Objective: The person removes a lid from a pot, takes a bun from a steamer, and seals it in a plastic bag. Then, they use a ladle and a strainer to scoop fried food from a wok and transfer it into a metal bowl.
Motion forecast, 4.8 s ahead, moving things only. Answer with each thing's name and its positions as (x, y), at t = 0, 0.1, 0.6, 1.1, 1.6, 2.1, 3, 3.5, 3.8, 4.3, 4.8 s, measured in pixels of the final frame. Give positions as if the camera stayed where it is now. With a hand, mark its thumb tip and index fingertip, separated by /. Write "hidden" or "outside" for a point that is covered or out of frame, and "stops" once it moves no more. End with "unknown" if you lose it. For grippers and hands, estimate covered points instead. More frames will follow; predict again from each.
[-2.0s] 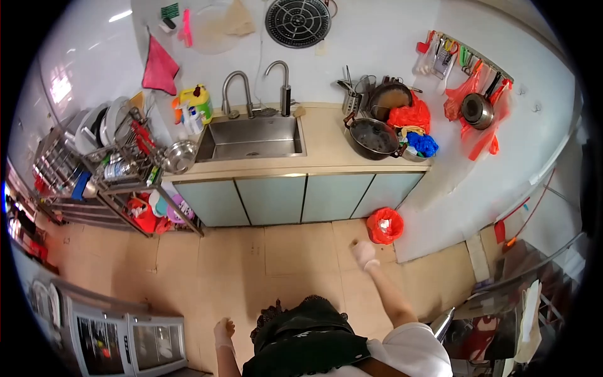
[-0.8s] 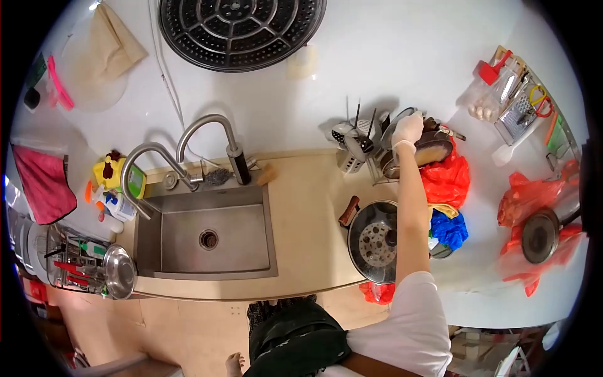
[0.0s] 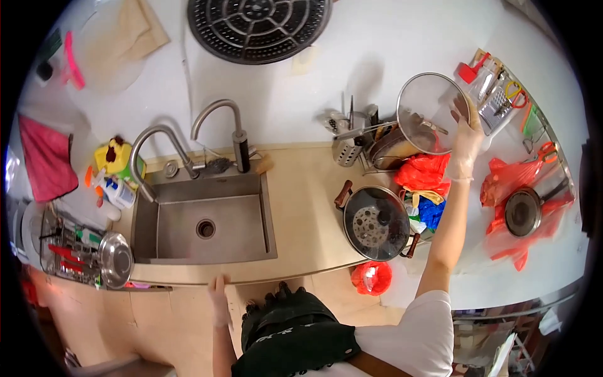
round mesh strainer with long handle: (432, 113) (407, 119) (267, 202) (198, 233) (163, 278) (185, 247) (206, 232) (218, 218) (231, 202) (342, 269) (403, 369)
long-handled steel ladle: hidden hidden hidden hidden hidden (337, 132) (346, 123) (369, 89) (407, 105) (350, 341) outside
left hand: (221, 278)/(228, 281) (224, 253)/(231, 253) (236, 256)/(240, 253) (197, 300)/(199, 294) (165, 310)/(171, 307) (188, 277)/(193, 283) (221, 253)/(226, 254) (229, 241)/(235, 246) (239, 230)/(241, 234) (353, 305)/(355, 297) outside
right hand: (461, 115)/(461, 93) (444, 116)/(442, 91) (294, 185)/(278, 156) (198, 215)/(179, 201) (157, 260)/(142, 249) (256, 232)/(260, 220) (352, 109)/(353, 113) (384, 85)/(385, 78) (439, 115)/(442, 107) (369, 320)/(369, 320) outside

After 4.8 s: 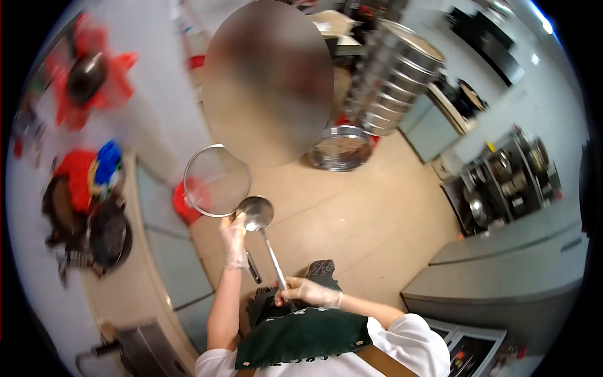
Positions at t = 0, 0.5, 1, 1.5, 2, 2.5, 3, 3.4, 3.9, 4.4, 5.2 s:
round mesh strainer with long handle: (217, 181) (344, 149) (406, 122) (437, 107) (436, 81) (424, 62) (407, 51) (408, 43) (414, 42) (431, 48) (430, 50)
long-handled steel ladle: (265, 236) (419, 191) (450, 147) (473, 137) (462, 103) (453, 85) (445, 72) (438, 61) (435, 54) (431, 51) (421, 47)
left hand: (244, 213)/(243, 211) (346, 169)/(348, 171) (405, 135)/(407, 138) (437, 117)/(438, 119) (439, 90)/(440, 90) (428, 70)/(428, 71) (412, 59)/(413, 60) (411, 50)/(412, 51) (420, 50)/(420, 51) (421, 41)/(420, 43) (395, 34)/(394, 35)
right hand: (282, 289)/(274, 285) (407, 213)/(401, 212) (452, 167)/(451, 167) (472, 147)/(472, 146) (464, 112)/(463, 112) (457, 94)/(456, 95) (447, 80)/(446, 80) (440, 67)/(440, 67) (432, 60)/(431, 61) (429, 54)/(428, 55) (421, 49)/(421, 50)

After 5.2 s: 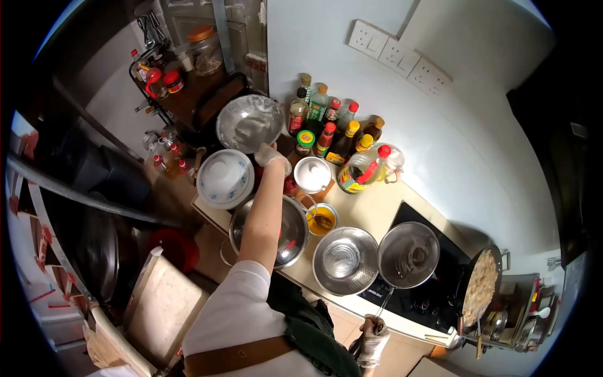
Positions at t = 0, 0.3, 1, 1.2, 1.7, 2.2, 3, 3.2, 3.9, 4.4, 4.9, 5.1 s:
round mesh strainer with long handle: (408, 255) (417, 263) (473, 329) (470, 335) (468, 327) (467, 313) (448, 271) stops
long-handled steel ladle: (366, 337) (371, 344) (409, 376) outside outside (411, 366) (431, 357) (459, 341) (485, 320) (483, 322) stops
steel bowl with white residue: (250, 123) (259, 110) (434, 257) stops
left hand: (261, 144)/(262, 143) (280, 133)/(277, 140) (411, 272)/(412, 268) (416, 272)/(416, 268) (416, 270)/(415, 269) (426, 324)/(425, 323) (419, 308)/(418, 312) (420, 307)/(419, 311) (423, 306)/(423, 310) (422, 299)/(422, 304) stops
right hand: (367, 320)/(367, 318) (374, 326)/(373, 325) (422, 364)/(420, 362) (423, 368)/(420, 366) (424, 365)/(423, 364) (419, 355)/(419, 352) (446, 364)/(440, 364) (470, 372)/(467, 369) (487, 339)/(487, 335) (485, 338)/(484, 336) stops

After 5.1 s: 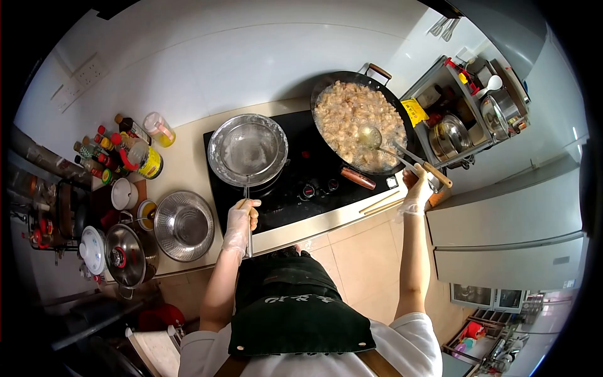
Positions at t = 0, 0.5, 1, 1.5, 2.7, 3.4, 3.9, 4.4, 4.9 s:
long-handled steel ladle: (388, 153) (386, 149) (373, 145) (365, 142) (275, 154) (289, 145) (383, 146) (383, 153) (382, 146)
right hand: (418, 164)/(417, 167) (420, 161)/(418, 163) (412, 156)/(409, 156) (408, 152)/(403, 151) (309, 160)/(305, 156) (350, 160)/(342, 158) (398, 166)/(398, 158) (406, 168)/(403, 164) (405, 168)/(403, 162)

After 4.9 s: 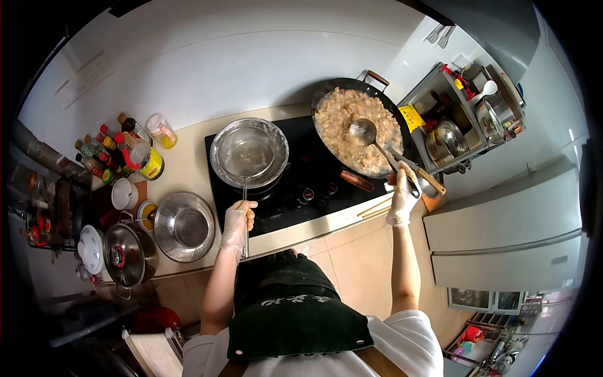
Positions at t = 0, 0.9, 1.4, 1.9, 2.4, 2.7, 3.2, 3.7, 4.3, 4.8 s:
long-handled steel ladle: (380, 149) (384, 156) (361, 141) (277, 156) (256, 165) (286, 152) (396, 151) (383, 155) (381, 155) (372, 151)
right hand: (402, 170)/(401, 164) (414, 168)/(411, 169) (405, 153)/(400, 153) (322, 157)/(316, 157) (285, 205)/(278, 197) (336, 161)/(328, 160) (414, 166)/(412, 160) (407, 165)/(404, 165) (413, 166)/(410, 168) (410, 162)/(407, 164)

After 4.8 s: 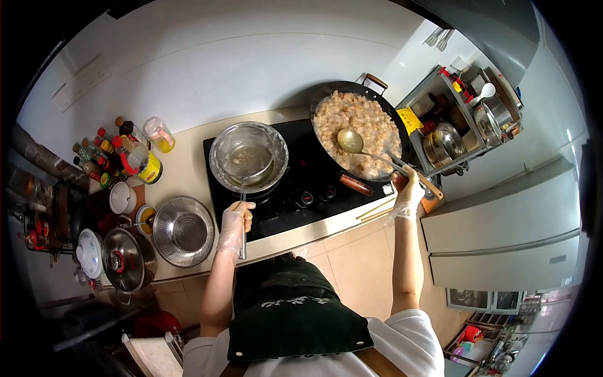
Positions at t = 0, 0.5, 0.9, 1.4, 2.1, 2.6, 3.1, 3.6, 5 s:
long-handled steel ladle: (371, 156) (361, 153) (352, 143) (288, 153) (263, 170) (322, 138) (373, 162) (372, 163) (370, 158)
right hand: (409, 166)/(406, 168) (401, 163)/(397, 163) (398, 151)/(393, 152) (344, 155)/(336, 155) (291, 214)/(283, 206) (378, 165)/(370, 163) (410, 171)/(407, 171) (409, 173)/(405, 172) (407, 168)/(405, 169)

